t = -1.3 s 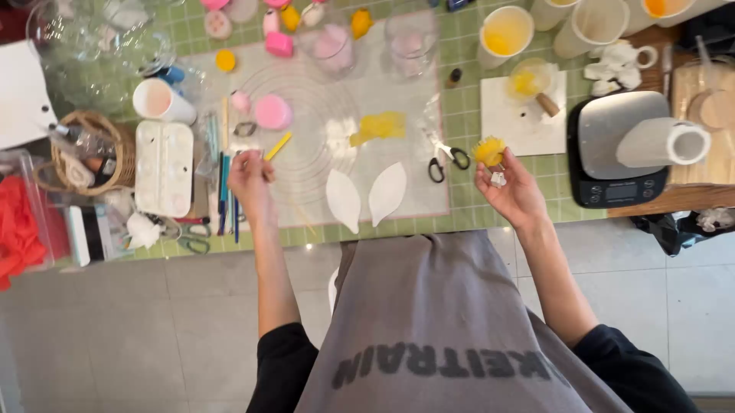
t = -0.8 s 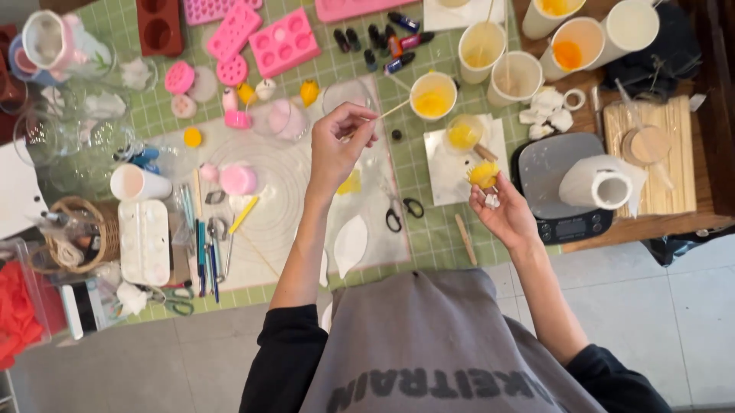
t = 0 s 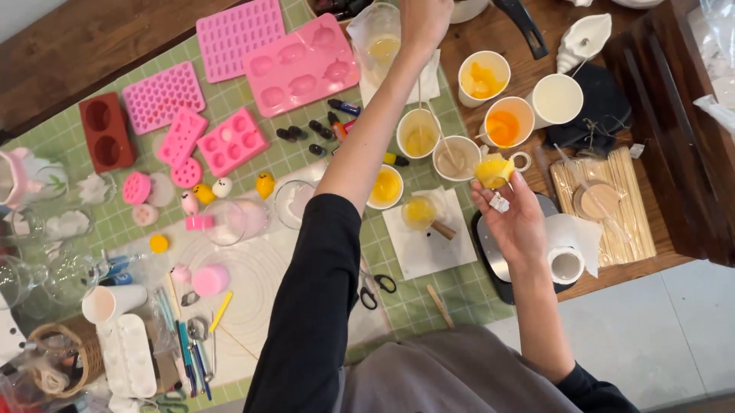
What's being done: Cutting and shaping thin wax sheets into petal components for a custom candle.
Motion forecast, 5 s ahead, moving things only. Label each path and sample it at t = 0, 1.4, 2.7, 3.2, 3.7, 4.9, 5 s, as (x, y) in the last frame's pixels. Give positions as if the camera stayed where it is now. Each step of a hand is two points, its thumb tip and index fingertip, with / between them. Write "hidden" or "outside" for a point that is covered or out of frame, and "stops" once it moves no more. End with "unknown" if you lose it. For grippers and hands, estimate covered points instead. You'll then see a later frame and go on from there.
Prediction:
round yellow fringed wax flower center: (494, 171) (451, 198) (441, 222) (429, 221) (427, 224) (423, 250) (423, 251)
thin wooden skewer: hidden (360, 229) (368, 272) (365, 261) (365, 255) (357, 248) (358, 249)
small white and gray cube: (500, 203) (469, 234) (457, 255) (449, 249) (445, 250) (448, 275) (448, 278)
left hand: outside/(437, 0) (292, 246)/(318, 236) (421, 270)/(419, 256) (429, 253)/(425, 232) (422, 252)/(425, 237) (406, 255)/(421, 258) (405, 260)/(421, 262)
right hand: (518, 176)/(497, 167) (482, 205)/(459, 198) (451, 230)/(436, 213) (459, 223)/(435, 214) (451, 224)/(429, 216) (445, 248)/(422, 235) (446, 250)/(421, 238)

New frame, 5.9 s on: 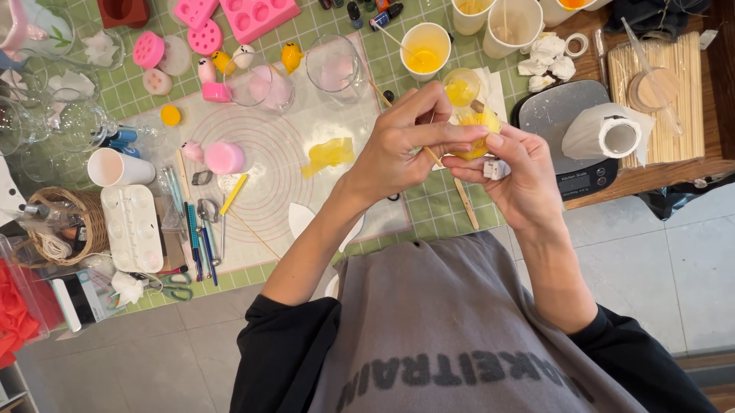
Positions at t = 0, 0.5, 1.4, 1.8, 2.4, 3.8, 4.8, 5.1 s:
round yellow fringed wax flower center: (475, 135) (473, 138) (478, 120) (477, 122) (451, 115) (453, 162) (454, 165) (457, 143)
thin wooden skewer: (404, 122) (404, 128) hidden hidden hidden hidden (388, 123) (388, 138)
small white and gray cube: (495, 170) (491, 172) (494, 156) (488, 160) (465, 155) hidden hidden hidden
left hand: (457, 144)/(485, 128) (445, 145)/(480, 132) (467, 120)/(468, 107) (469, 127)/(450, 126) (444, 122)/(417, 113) (428, 190)/(424, 136) (453, 150)/(435, 134) (458, 164)/(451, 151)
right hand: (493, 134)/(466, 126) (486, 140)/(464, 130) (487, 125)/(471, 113) (480, 129)/(467, 119) (461, 125)/(442, 116) (451, 181)/(487, 96) (452, 183)/(476, 114) (445, 166)/(469, 108)

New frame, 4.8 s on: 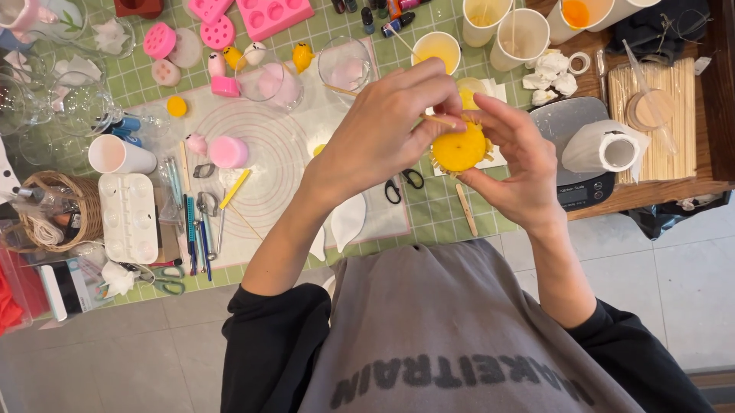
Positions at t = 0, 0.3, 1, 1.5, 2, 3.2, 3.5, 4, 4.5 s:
round yellow fringed wax flower center: (459, 146) (464, 124) (450, 123) (442, 116) (343, 165) (339, 217) (339, 227) (349, 236) (352, 235)
thin wooden skewer: (396, 107) (396, 120) (384, 117) (378, 134) hidden (246, 246) (250, 256) stops
small white and gray cube: hidden hidden hidden hidden hidden (328, 239) (330, 244) (342, 233) hidden
left hand: (461, 127)/(444, 111) (465, 141)/(460, 125) (457, 151)/(451, 117) (457, 151)/(441, 107) (303, 186)/(298, 170) (226, 258)/(201, 276) (242, 263)/(217, 276) (356, 228)/(346, 211) (362, 231)/(352, 215)
right hand: (456, 168)/(482, 98) (450, 151)/(475, 93) (445, 140)/(461, 88) (426, 136)/(458, 92) (332, 187)/(343, 135) (332, 230)/(331, 206) (332, 236)/(331, 220) (341, 245)/(339, 227) (344, 243)/(343, 227)

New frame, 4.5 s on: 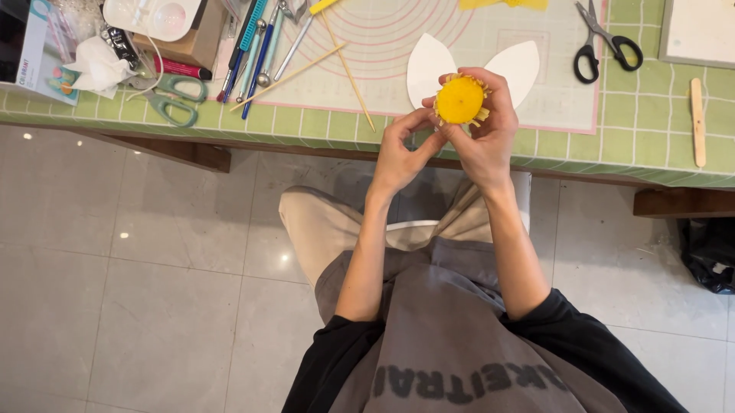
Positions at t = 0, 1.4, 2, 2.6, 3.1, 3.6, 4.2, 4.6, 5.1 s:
round yellow fringed wax flower center: (461, 100) (450, 136) (491, 118) (503, 93) (490, 24) outside outside stops
thin yellow wax sheet: (497, 2) (497, 2) (497, 2) (497, 2) (497, 2) (497, 2) (497, 2) outside outside
left hand: (445, 135)/(442, 108) (465, 126)/(481, 106) (472, 108)/(486, 79) (496, 134)/(507, 60) (493, 90)/outside outside outside (485, 1)/outside outside
right hand: (436, 115)/(462, 74) (448, 157)/(491, 50) (470, 135)/(497, 84) (476, 103)/(518, 66) (478, 47)/outside outside outside outside unknown

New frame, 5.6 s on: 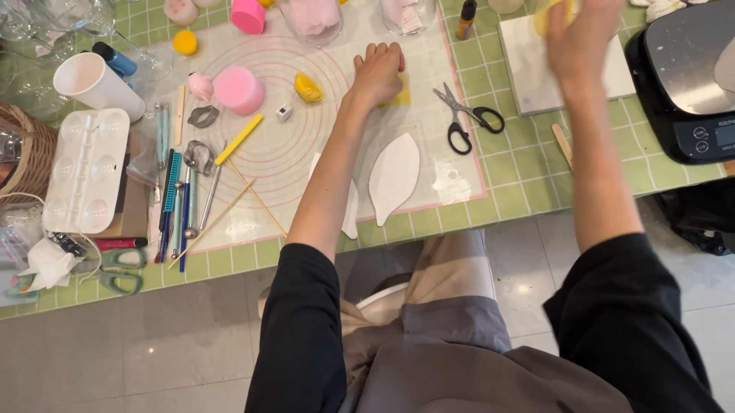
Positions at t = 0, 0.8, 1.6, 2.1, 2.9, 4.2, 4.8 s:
thin yellow wax sheet: (399, 91) (364, 80) (394, 178) (413, 196) (402, 196) (356, 172) (364, 178)
black-handled scissors: (465, 115) (476, 121) (432, 182) (459, 217) (456, 194) (431, 237) (410, 235)
left hand: (387, 83)/(398, 71) (353, 54)/(350, 52) (395, 164)/(371, 124) (401, 171)/(391, 128) (382, 160)/(386, 157) (354, 168)/(364, 154) (364, 169)/(374, 161)

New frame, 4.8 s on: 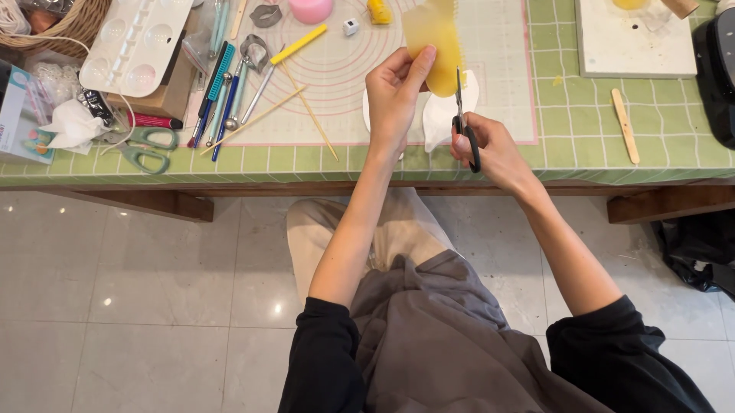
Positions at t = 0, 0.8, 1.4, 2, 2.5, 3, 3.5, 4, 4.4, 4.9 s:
thin yellow wax sheet: (434, 48) (423, 51) (444, 59) (443, 61) (441, 63) (453, 80) (457, 81) (453, 84) (464, 98) (459, 85)
black-handled scissors: (463, 118) (458, 127) (463, 112) (466, 110) (462, 113) (476, 108) (476, 110) (475, 111) (485, 104) (481, 85)
left hand: (429, 52)/(437, 52) (419, 55)/(428, 57) (441, 63)/(447, 68) (441, 65)/(446, 67) (439, 67)/(444, 69) (453, 81)/(461, 84) (458, 62)/(460, 70) (455, 63)/(459, 65) (468, 75)/(471, 78) (459, 59)/(465, 62)
right hand: (451, 137)/(456, 141) (452, 137)/(456, 155) (462, 116)/(455, 144) (454, 123)/(460, 145) (470, 110)/(456, 149) (471, 108)/(467, 144) (464, 117)/(471, 146) (481, 106)/(469, 147) (486, 99)/(474, 147) (482, 82)/(475, 122)

